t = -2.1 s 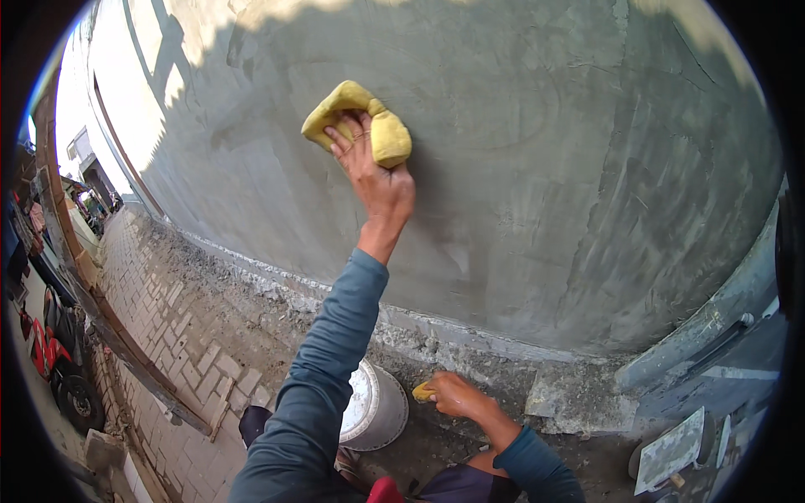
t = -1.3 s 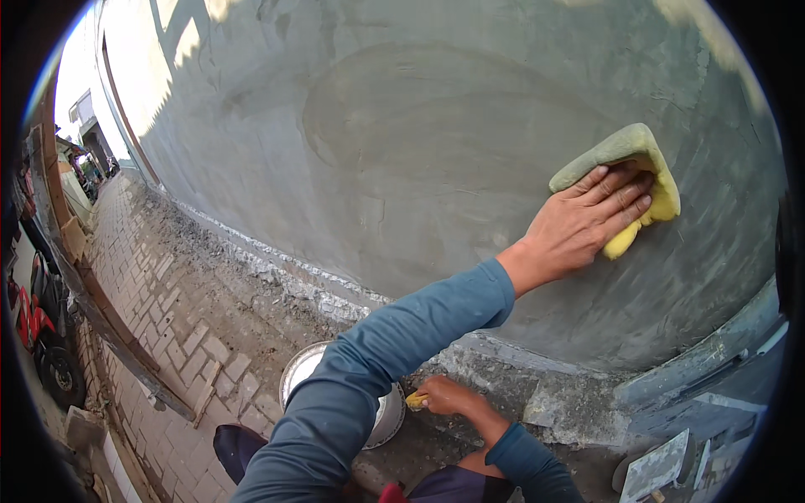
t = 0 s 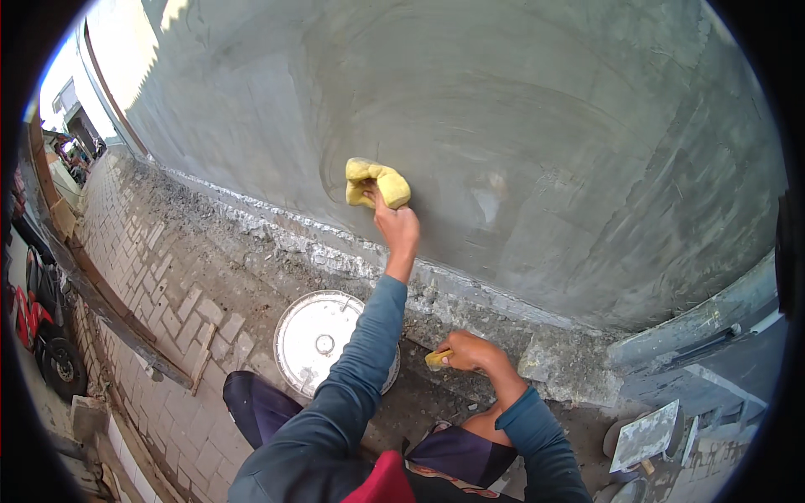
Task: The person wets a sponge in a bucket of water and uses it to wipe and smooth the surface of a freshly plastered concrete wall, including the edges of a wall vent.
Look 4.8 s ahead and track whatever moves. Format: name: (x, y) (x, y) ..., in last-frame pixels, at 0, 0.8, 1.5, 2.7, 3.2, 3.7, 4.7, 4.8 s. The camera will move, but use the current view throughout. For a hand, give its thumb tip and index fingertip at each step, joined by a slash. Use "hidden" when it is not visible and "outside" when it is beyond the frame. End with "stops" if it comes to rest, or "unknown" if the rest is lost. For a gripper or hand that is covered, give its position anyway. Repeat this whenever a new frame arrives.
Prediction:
large yellow sponge: (376, 184) (253, 239) (264, 253) (254, 261) (242, 270) (256, 267) (287, 265) (288, 269)
small yellow sponge: (438, 358) (408, 410) hidden (446, 248) (492, 279) (650, 304) (660, 305) (727, 278)
left hand: (391, 202)/(387, 181) (235, 246)/(234, 232) (241, 254)/(248, 244) (226, 265)/(234, 253) (208, 274)/(220, 263) (227, 258)/(245, 252) (258, 248)/(279, 243) (253, 251)/(277, 246)
right hand: (443, 357)/(435, 348) (403, 404)/(406, 396) (346, 389)/(345, 385) (454, 247)/(460, 252) (494, 272)/(496, 276) (652, 299)/(660, 298) (669, 302)/(680, 291) (731, 271)/(747, 259)

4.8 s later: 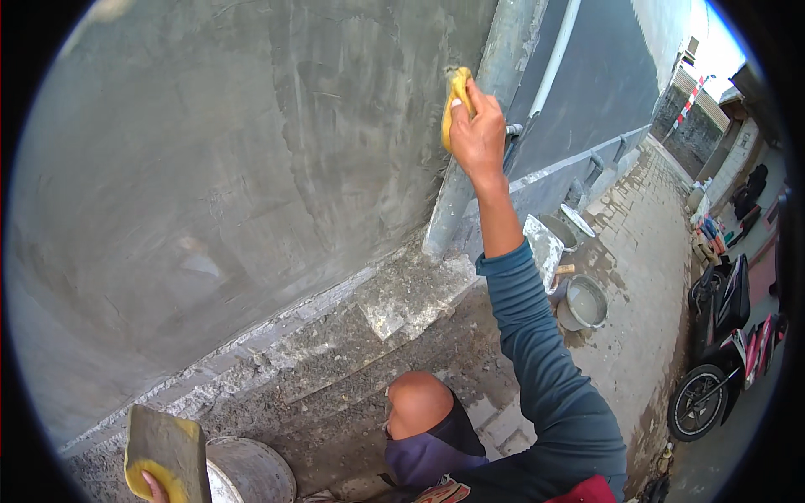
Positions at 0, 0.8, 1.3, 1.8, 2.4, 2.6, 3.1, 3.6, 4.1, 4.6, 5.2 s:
large yellow sponge: (166, 456) (146, 456) hidden (169, 305) (156, 185) (243, 274) (101, 297) (141, 391) (129, 275) (71, 349) (50, 348)
small yellow sponge: (455, 107) (429, 23) (203, 241) (402, 62) (286, 310) (332, 293) (299, 201) (127, 301) (258, 290) (346, 291) (322, 309)
left hand: (137, 469)/(144, 448) (122, 473)/(122, 439) unknown
right hand: (453, 99)/(464, 75) (415, 32)/(440, 17) (235, 251)/(198, 228) (400, 63)/(414, 40) (289, 314)/(283, 295) (335, 289)/(339, 271) (296, 203)/(310, 172) (149, 297)/(118, 294) (279, 293)/(253, 285) (358, 293)/(339, 282) (328, 311)/(311, 302)

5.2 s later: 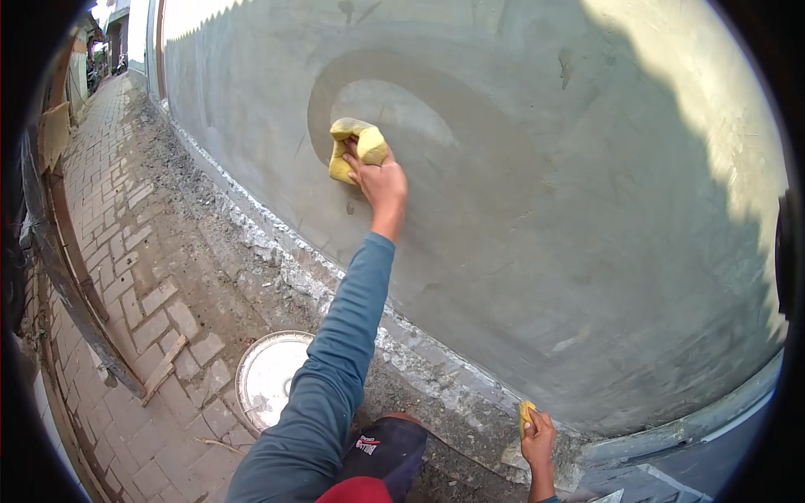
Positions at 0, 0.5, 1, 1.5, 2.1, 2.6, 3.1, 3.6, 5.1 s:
large yellow sponge: (356, 148) (393, 81) (726, 194) hidden (598, 137) (577, 179) (498, 126) (507, 100) (403, 332)
small yellow sponge: (526, 415) (520, 385) (499, 393) (471, 408) (480, 419) (486, 422) (485, 420) (485, 418) (446, 167)
left hand: (381, 143)/(365, 132) (422, 117)/(412, 72) (698, 213)/(737, 186) unknown
right hand: (526, 420)/(527, 405) (528, 396)/(524, 379) (505, 403)/(502, 388) (477, 417)/(469, 405) (485, 427)/(479, 416) (488, 430)/(482, 418) (491, 426)/(485, 416) (489, 423)/(483, 413) (488, 159)/(473, 150)

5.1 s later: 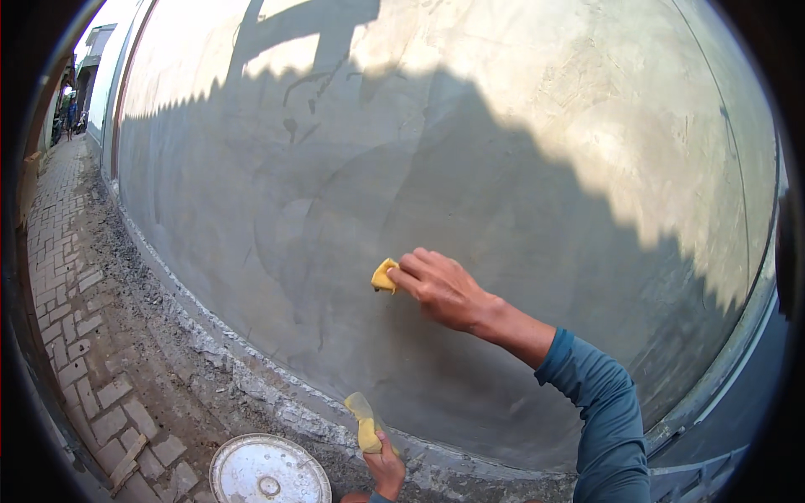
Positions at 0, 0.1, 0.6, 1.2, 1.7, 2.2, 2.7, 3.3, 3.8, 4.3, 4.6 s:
large yellow sponge: (366, 424) (364, 423) (363, 417) (349, 417) (375, 420) (399, 422) (405, 374) (417, 270) (403, 424) (374, 392) (408, 344)
small yellow sponge: (385, 275) (470, 47) (367, 208) (431, 209) (448, 454) (456, 500) (471, 502) outside outside outside (478, 500)
left hand: (380, 427)/(375, 419) (380, 431)/(379, 427) (379, 421)/(373, 415) (360, 427)/(349, 412) (529, 106)/(525, 102) (404, 397)/(396, 393) (501, 171)/(487, 166) (437, 291)/(419, 283) (423, 414)/(412, 412) (401, 385)/(390, 384) (435, 352)/(407, 331)
right hand: (421, 263)/(407, 258) (496, 59)/(478, 35) (376, 206)/(364, 206) (445, 224)/(439, 219) (464, 462)/(449, 449) (465, 502)/(456, 496) outside/(469, 500) outside outside/(480, 502) outside (486, 499)/(476, 494)

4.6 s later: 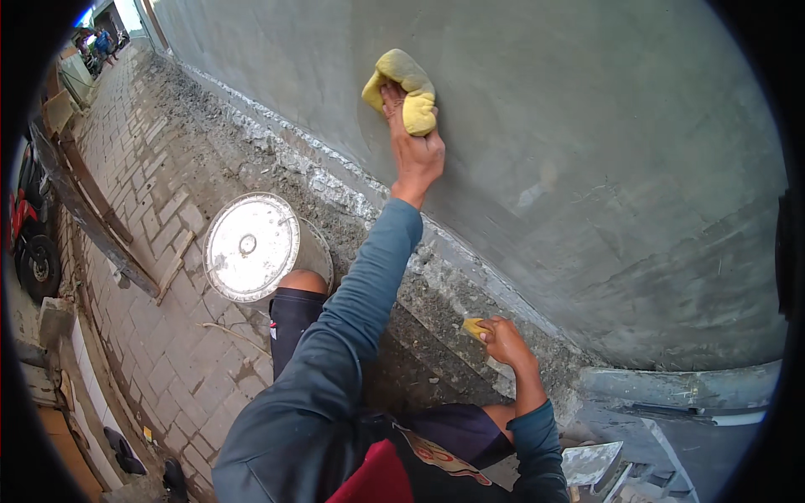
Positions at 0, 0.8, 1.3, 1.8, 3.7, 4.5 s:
large yellow sponge: (401, 91) (325, 167) (335, 168) (318, 168) (393, 182) (375, 154)
small yellow sponge: (475, 328) (392, 147) (413, 184) (400, 193) (474, 315) (480, 332)
left hand: (437, 105)/(403, 77) (328, 159)/(331, 158) (336, 159)/(345, 159) (318, 157)/(329, 158) (395, 157)/(387, 150) (389, 144)/(384, 143)
right hand: (483, 331)/(477, 320) (414, 162)/(395, 139) (428, 192)/(414, 172) (408, 205)/(399, 187) (483, 322)/(475, 310) (488, 340)/(482, 326)

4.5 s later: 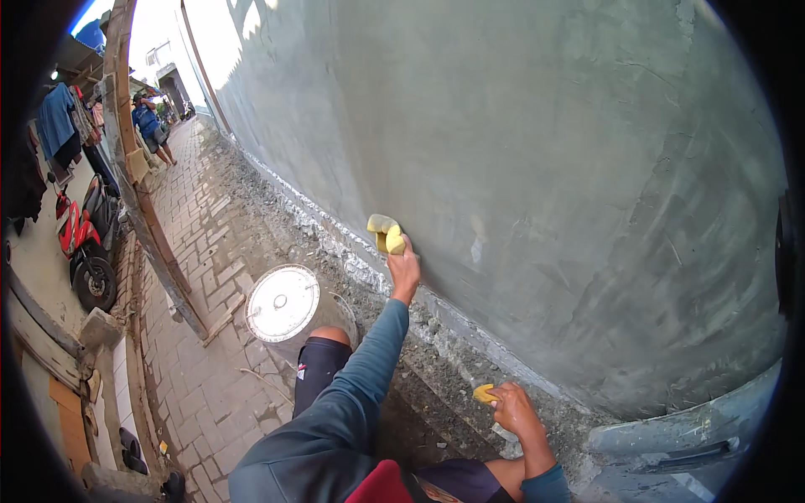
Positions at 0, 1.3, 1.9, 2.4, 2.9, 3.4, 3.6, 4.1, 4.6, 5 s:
large yellow sponge: (386, 234) (374, 224) (364, 224) (366, 214) (300, 166) (486, 322) (416, 299) (417, 278) (398, 294) hidden
small yellow sponge: (484, 394) (492, 411) (500, 414) (504, 417) (510, 228) (508, 182) (437, 251) (482, 342) (624, 430) outside
left hand: (395, 225)/(395, 226) (385, 222)/(385, 220) (359, 206)/(360, 212) (373, 200)/(374, 204) (311, 152)/(317, 150) (488, 335)/(488, 320) (415, 293)/(425, 292) (420, 262)/(424, 266) (381, 275)/(389, 272) unknown
right hand: (492, 401)/(486, 388) (499, 418)/(492, 407) (503, 419)/(500, 408) (508, 419)/(506, 410) (511, 252)/(507, 225) (509, 204)/(497, 177) (448, 261)/(439, 246) (497, 356)/(487, 336) (617, 440)/(634, 427) outside

